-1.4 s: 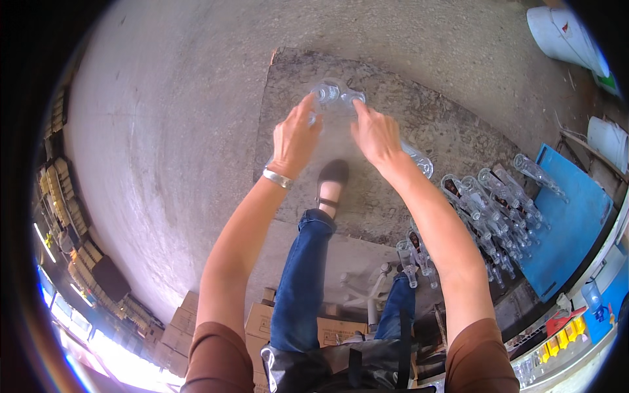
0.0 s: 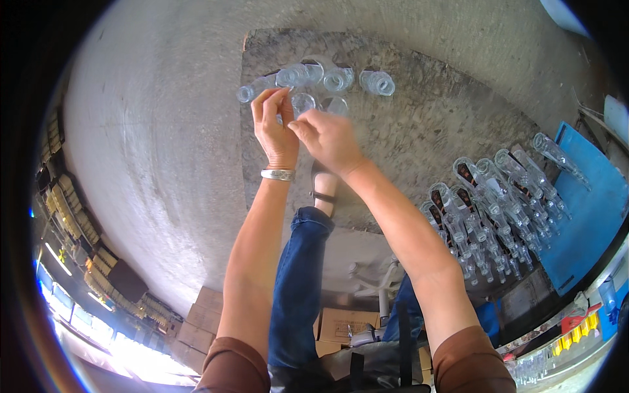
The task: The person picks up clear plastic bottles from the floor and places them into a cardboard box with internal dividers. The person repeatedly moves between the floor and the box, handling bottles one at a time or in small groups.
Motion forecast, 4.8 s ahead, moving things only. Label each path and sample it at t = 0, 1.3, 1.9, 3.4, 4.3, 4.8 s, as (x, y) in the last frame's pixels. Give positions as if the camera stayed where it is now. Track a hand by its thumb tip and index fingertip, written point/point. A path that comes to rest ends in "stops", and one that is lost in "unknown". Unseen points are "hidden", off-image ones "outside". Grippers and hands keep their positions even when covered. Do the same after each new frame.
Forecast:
bunch of clear bottles: (295, 101) (293, 85) stops
left hand: (287, 99)/(286, 90) outside outside (445, 367)/(440, 362) (538, 372)/(541, 370) (532, 378)/(534, 379)
right hand: (290, 126)/(302, 126) (476, 378)/(475, 375) outside (426, 377)/(421, 373) (523, 378)/(524, 378) (527, 374)/(529, 372)

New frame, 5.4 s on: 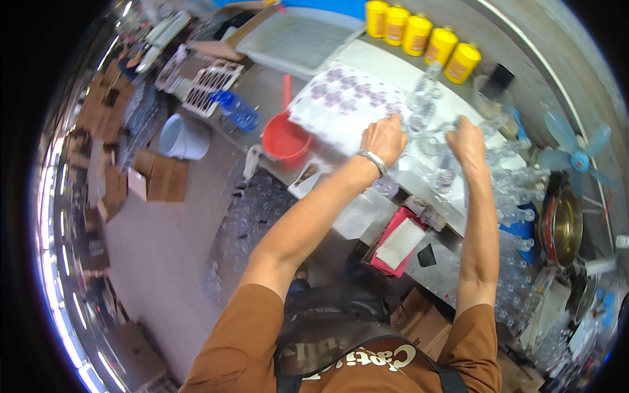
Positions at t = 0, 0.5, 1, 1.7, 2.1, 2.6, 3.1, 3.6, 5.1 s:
bunch of clear bottles: (390, 152) (227, 287) (208, 331) (213, 309) (214, 304) (213, 301) (212, 300) (214, 307) hidden
bunch of clear bottles: (444, 162) (358, 241) (217, 311) (212, 284) (215, 280) (212, 288) (213, 292) (211, 287) hidden
left hand: (400, 133)/(394, 124) (228, 281)/(220, 271) (204, 328)/(201, 326) (209, 307)/(207, 306) (211, 302)/(208, 301) (214, 302)/(212, 302) (214, 299)/(211, 299) (211, 308)/(209, 306) (231, 333)/(231, 332)
right hand: (452, 132)/(459, 128) (367, 217)/(380, 200) (207, 298)/(207, 291) (211, 282)/(209, 278) (214, 281)/(213, 275) (212, 290)/(211, 287) (214, 296)/(210, 293) (210, 288)/(209, 287) (313, 330)/(317, 329)

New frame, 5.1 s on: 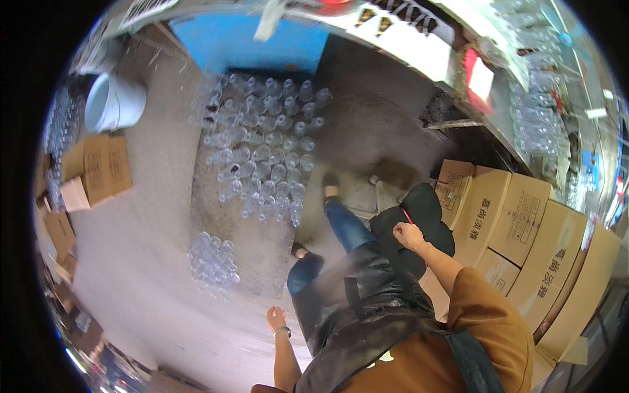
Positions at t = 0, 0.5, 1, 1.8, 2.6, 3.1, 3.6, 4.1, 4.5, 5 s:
bunch of clear bottles: hidden hidden hidden (521, 26) (499, 25) (432, 121) (282, 294) (266, 281) (246, 264) (254, 274)
bunch of clear bottles: hidden hidden (557, 78) (547, 56) (542, 63) (528, 82) (306, 260) (245, 258) (245, 251) (244, 246)
left hand: (277, 308)/(274, 307) (253, 253)/(253, 251) (423, 76)/(413, 63) (541, 34)/(543, 26) (525, 22)/(522, 16) (488, 105)/(477, 76) (275, 304)/(262, 304) (252, 287)/(246, 289) (243, 270)/(238, 271) (245, 282)/(240, 282)
right hand: (395, 231)/(396, 230) (423, 251)/(420, 253) (555, 104)/(561, 104) (547, 52)/(549, 51) (548, 49)/(549, 52) (548, 68)/(547, 61) (291, 257)/(278, 242) (244, 270)/(235, 262) (245, 260)/(238, 256) (236, 255)/(231, 253)

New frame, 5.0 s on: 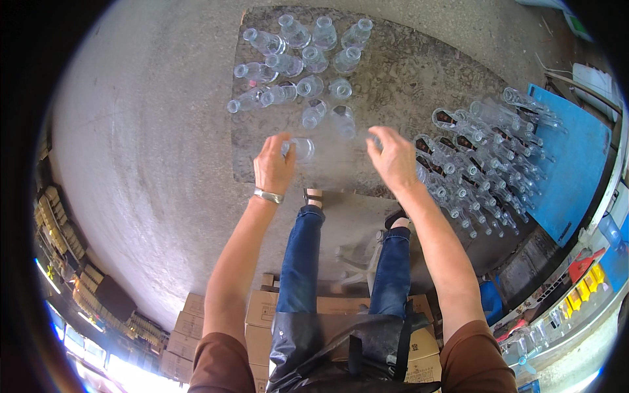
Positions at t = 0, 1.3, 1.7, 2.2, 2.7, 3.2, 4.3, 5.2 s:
bunch of clear bottles: (297, 149) (288, 132) (288, 132) hidden hidden hidden hidden hidden
bunch of clear bottles: (375, 145) (352, 106) (352, 106) hidden hidden hidden hidden hidden
bunch of clear bottles: hidden hidden hidden hidden hidden hidden (477, 351) (515, 348)
bunch of clear bottles: hidden hidden hidden hidden hidden (468, 365) (459, 368) (492, 380)
left hand: (291, 146)/(287, 136) (285, 152)/(265, 138) (267, 185)/(240, 172) (326, 264)/(312, 244) (499, 248)/(497, 235) (514, 348)/(518, 345) (470, 366)/(471, 366) (510, 370)/(519, 366)
right hand: (370, 140)/(373, 128) (363, 103)/(386, 89) (402, 221)/(414, 206) (446, 324)/(444, 320) (447, 361)/(445, 360) (470, 365)/(469, 365) (464, 368)/(462, 368) (494, 382)/(498, 380)

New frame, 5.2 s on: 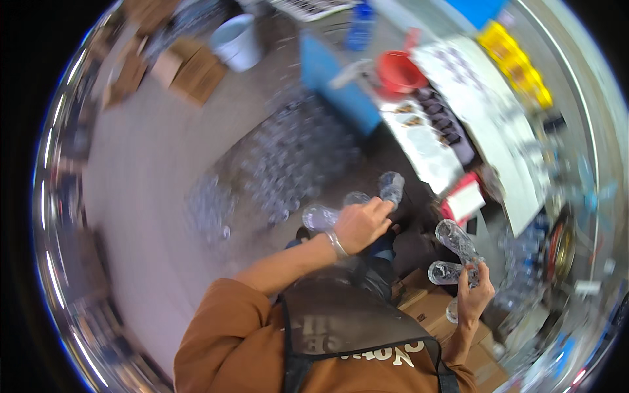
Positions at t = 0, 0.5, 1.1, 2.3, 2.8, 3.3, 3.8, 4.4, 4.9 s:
bunch of clear bottles: (356, 202) (223, 249) (230, 231) (233, 234) (218, 257) (210, 236) (214, 231) hidden hidden
bunch of clear bottles: (453, 269) (244, 215) (236, 213) (232, 221) (233, 198) (231, 198) (229, 208) hidden hidden
left hand: (386, 226)/(390, 208) (219, 246)/(214, 241) (227, 231)/(222, 229) (230, 232)/(226, 232) (208, 252)/(207, 252) (198, 234)/(199, 235) (198, 247)/(197, 247) (232, 241)/(231, 238) (378, 141)/(380, 135)
right hand: (465, 269)/(476, 260) (249, 213)/(245, 199) (234, 216)/(233, 209) (231, 225)/(227, 218) (229, 189)/(231, 185) (233, 196)/(235, 189) (256, 241)/(255, 238) (336, 302)/(334, 303) (425, 266)/(424, 264)

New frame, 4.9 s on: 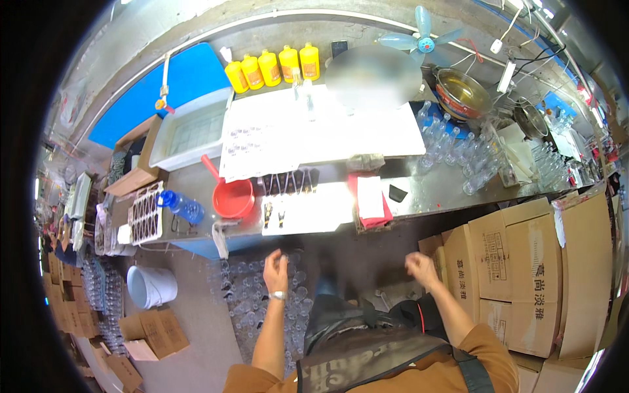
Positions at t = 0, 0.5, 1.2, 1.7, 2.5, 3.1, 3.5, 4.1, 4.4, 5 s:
bunch of clear bottles: (307, 101) (304, 95) (341, 94) (297, 111) (292, 225) outside outside outside outside outside
bunch of clear bottles: hidden (358, 85) (381, 88) (408, 98) (415, 120) (309, 322) (306, 378) (309, 371) (305, 367) (303, 374)
left hand: (282, 259)/(278, 253) (312, 90)/(305, 79) (357, 77)/(352, 72) (301, 84)/(289, 79) (278, 216)/(265, 214) outside outside outside outside outside
right hand: (407, 261)/(406, 259) (346, 82)/(349, 75) (372, 78)/(376, 75) (407, 82)/(410, 74) (410, 90)/(413, 83) (289, 306)/(284, 299) (299, 376)/(291, 374) (305, 371)/(300, 368) (302, 367)/(296, 364) (304, 374)/(301, 373)

